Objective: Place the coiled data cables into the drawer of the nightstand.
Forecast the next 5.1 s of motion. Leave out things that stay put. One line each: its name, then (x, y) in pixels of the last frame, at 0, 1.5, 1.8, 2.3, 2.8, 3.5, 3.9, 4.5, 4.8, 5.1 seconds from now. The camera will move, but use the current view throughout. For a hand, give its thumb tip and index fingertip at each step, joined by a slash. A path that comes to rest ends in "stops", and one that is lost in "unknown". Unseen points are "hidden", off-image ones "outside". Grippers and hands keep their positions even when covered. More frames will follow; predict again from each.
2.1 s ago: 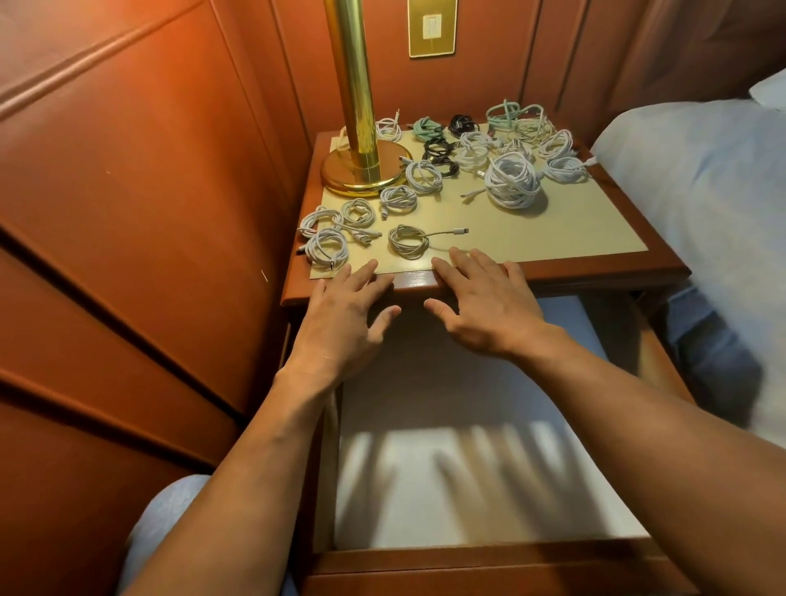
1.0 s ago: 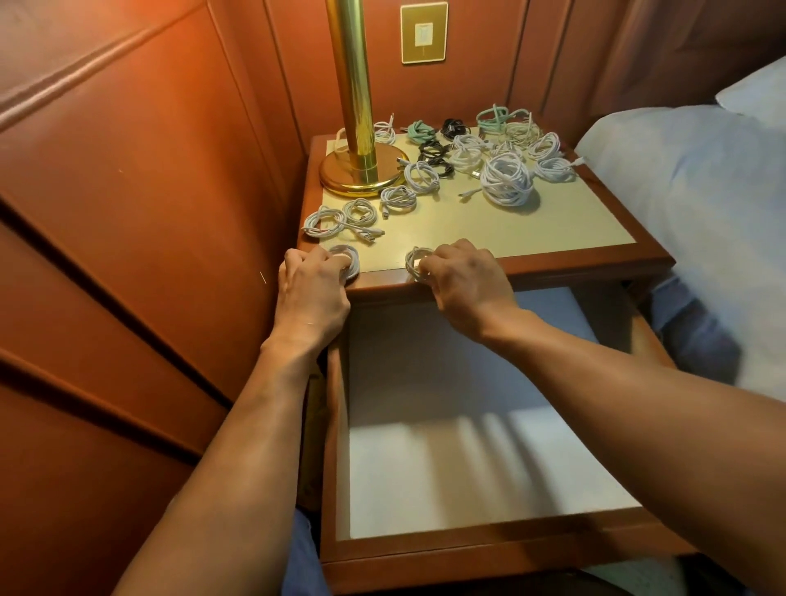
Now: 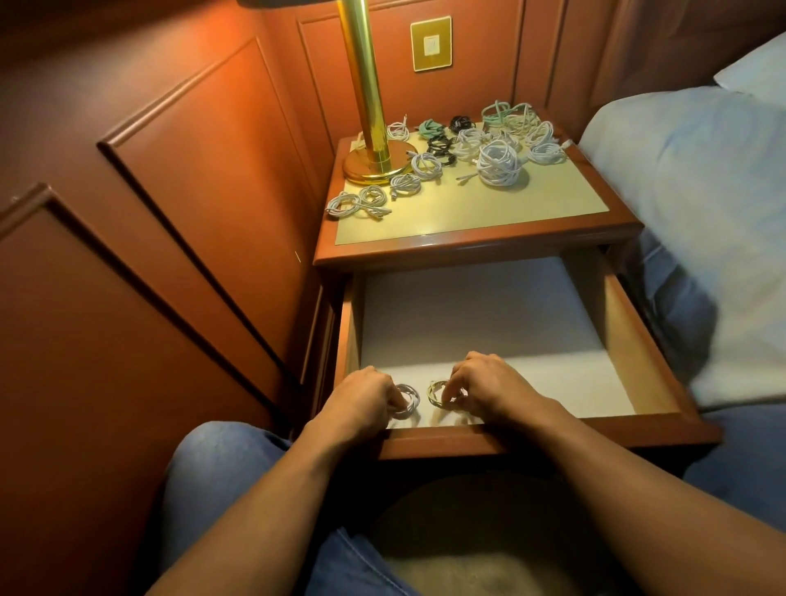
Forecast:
small white coiled cable: (403, 401) (393, 431) stops
beige coiled cable: (441, 394) (436, 423) stops
white coiled cable with loose end: (343, 205) (343, 205) (343, 205) (342, 202) (358, 227) (468, 343) (481, 376) (488, 404) (489, 413) (487, 411)
off-white coiled cable: (372, 198) (372, 198) (372, 198) (371, 195) (405, 218) (507, 350) (513, 387) (524, 404) (527, 412) (529, 411)
left hand: (392, 406)/(407, 402) (374, 284)/(375, 260) (343, 236)/(344, 215) (340, 219)/(341, 207) (346, 243)/(352, 234) (456, 354)/(463, 351) (472, 387)/(475, 382) (479, 390)/(488, 376) (476, 394)/(490, 391) (473, 394)/(490, 387)
right hand: (443, 398)/(439, 394) (451, 292)/(444, 255) (413, 233)/(402, 201) (370, 205)/(366, 202) (411, 226)/(399, 219) (520, 376)/(506, 369) (522, 395)/(507, 382) (536, 402)/(509, 389) (531, 405)/(510, 396) (530, 403)/(507, 389)

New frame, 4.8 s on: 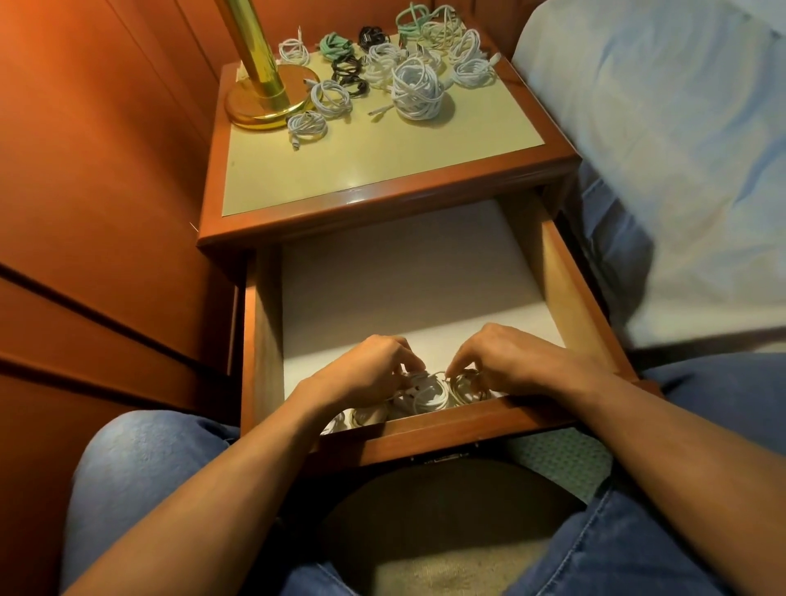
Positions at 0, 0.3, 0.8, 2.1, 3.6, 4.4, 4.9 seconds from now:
small white coiled cable: (307, 125) (307, 125) (307, 125) (335, 164) (452, 334) (459, 332) (502, 311)
large white coiled cable: (416, 90) (416, 90) (416, 90) (421, 135) (517, 342) (519, 363) (525, 357)
left hand: (410, 374)/(425, 367) (407, 374)/(425, 362) (360, 253)/(365, 229) (323, 181)/(334, 146) (436, 348)/(453, 339) (459, 347)/(459, 319) (494, 323)/(500, 299)
right hand: (469, 378)/(447, 370) (467, 376)/(443, 363) (439, 271)/(424, 225) (425, 158)/(406, 133) (526, 362)/(513, 342) (522, 339)/(508, 326) (537, 340)/(516, 327)

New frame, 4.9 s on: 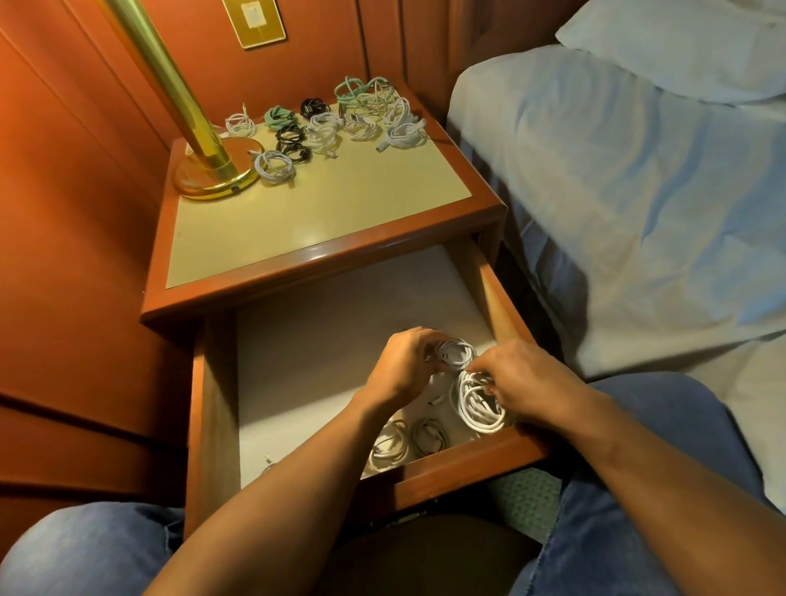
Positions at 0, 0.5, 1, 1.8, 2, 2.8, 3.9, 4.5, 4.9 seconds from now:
white coiled cable: (274, 166) (274, 166) (274, 166) (265, 178) (259, 185) (284, 220) (336, 407) (344, 418) (344, 418)
white coiled cable: (407, 135) (407, 135) (407, 135) (398, 131) (402, 143) (371, 208) (377, 391) (383, 387) (383, 387)
left hand: (447, 368)/(450, 343) (434, 347)/(440, 323) (286, 251)/(291, 226) (272, 192)/(270, 184) (276, 202)/(268, 196) (278, 238)/(286, 231) (311, 411)/(320, 382) (305, 397)/(309, 359) (235, 284)/(234, 259)
right hand: (487, 382)/(467, 370) (471, 366)/(457, 333) (381, 244)/(370, 198) (399, 161)/(384, 147) (406, 166)/(392, 157) (368, 214)/(360, 219) (371, 398)/(347, 375) (365, 401)/(341, 367) (307, 268)/(294, 233)

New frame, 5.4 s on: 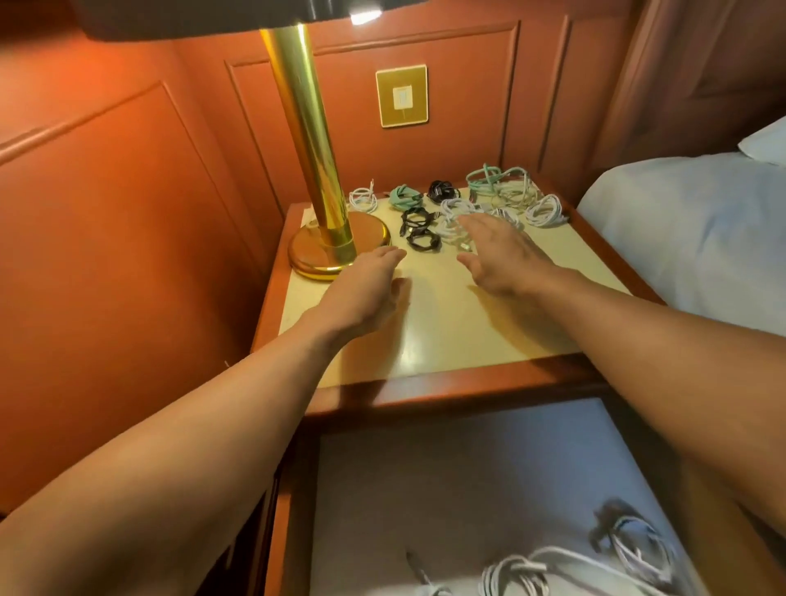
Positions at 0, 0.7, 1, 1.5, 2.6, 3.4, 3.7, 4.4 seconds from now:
black coiled cable: (422, 240) (404, 271) (398, 311) (350, 449) outside outside stops
cream coiled cable: (453, 230) (453, 238) (455, 268) (421, 394) outside outside stops
left hand: (396, 278)/(405, 246) (402, 276)/(404, 263) (396, 324)/(400, 304) (334, 486)/(358, 466) outside (321, 492)/(321, 439) (381, 396)/(382, 346) (414, 237)/(420, 222)
right hand: (461, 251)/(462, 210) (450, 254)/(451, 242) (463, 281)/(464, 276) (462, 419)/(439, 414) outside (452, 511)/(426, 447) (486, 381)/(482, 309) (500, 238)/(494, 202)

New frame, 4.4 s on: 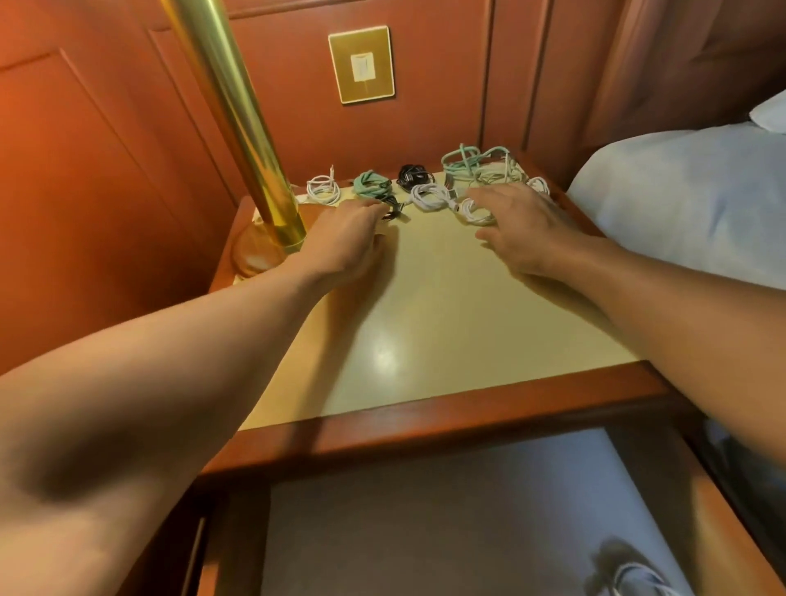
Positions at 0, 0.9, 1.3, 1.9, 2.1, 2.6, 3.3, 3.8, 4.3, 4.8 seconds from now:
black coiled cable: (388, 208) (422, 313) (453, 417) (508, 539) (517, 552) (510, 545) stops
white coiled cable: (476, 210) (493, 319) (533, 418) (612, 507) (599, 535) (602, 528) (606, 519) stops
white coiled cable: (430, 197) (430, 197) (430, 197) (430, 197) (430, 197) (430, 197) (430, 197) (440, 194) (424, 227) (406, 321)
white coiled cable: (537, 188) (537, 188) (537, 188) (537, 188) (537, 188) (537, 188) (537, 188) (530, 193) (531, 239) (516, 329)
left hand: (376, 231)/(384, 213) (411, 328)/(426, 317) (442, 453)/(457, 438) (492, 583)/(513, 577) outside/(517, 573) (475, 565)/(489, 547) (409, 297)/(421, 255) (415, 221)/(433, 187) (420, 238)/(429, 248) (394, 347)/(408, 357)
right hand: (478, 229)/(470, 186) (499, 338)/(469, 317) (560, 467)/(504, 448) (627, 548)/(567, 513) (613, 554)/(563, 507) (574, 585)/(545, 502) (535, 284)/(528, 222) (543, 221)/(529, 215) (552, 246)/(533, 256) (526, 341)/(521, 354)

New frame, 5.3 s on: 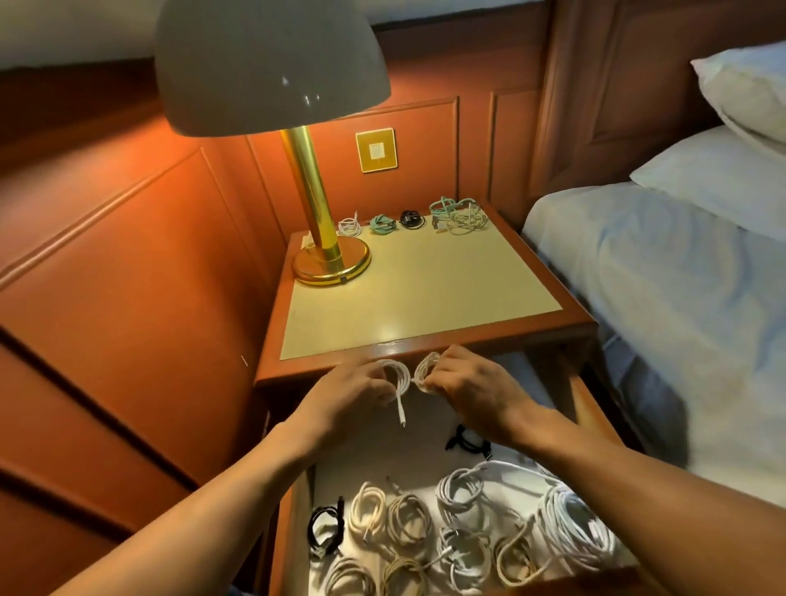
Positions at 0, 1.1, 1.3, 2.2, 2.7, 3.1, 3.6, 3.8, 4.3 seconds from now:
white coiled cable: (393, 377) (379, 457) stops
white coiled cable: (429, 372) (430, 453) (430, 456) stops
mint green coiled cable: (382, 224) (382, 224) (382, 224) (382, 224) (382, 224) (386, 224) (388, 236) (392, 248) (371, 304)
pale beige loosely coiled cable: (464, 219) (464, 219) (464, 219) (464, 219) (464, 219) (459, 221) (456, 235) (453, 247) (421, 306)
left hand: (387, 401)/(389, 403) (374, 477)/(386, 473) (376, 474)/(389, 471) (375, 367)/(382, 351) (376, 265)/(384, 248) (372, 238)/(388, 218) (378, 241)/(383, 236) (383, 252)/(390, 247) (362, 314)/(372, 304)
right hand: (447, 388)/(427, 389) (451, 483)/(440, 481) (448, 480)/(440, 481) (442, 348)/(430, 314) (448, 260)/(447, 229) (460, 226)/(455, 205) (462, 235)/(446, 225) (468, 246)/(444, 236) (433, 306)/(416, 293)

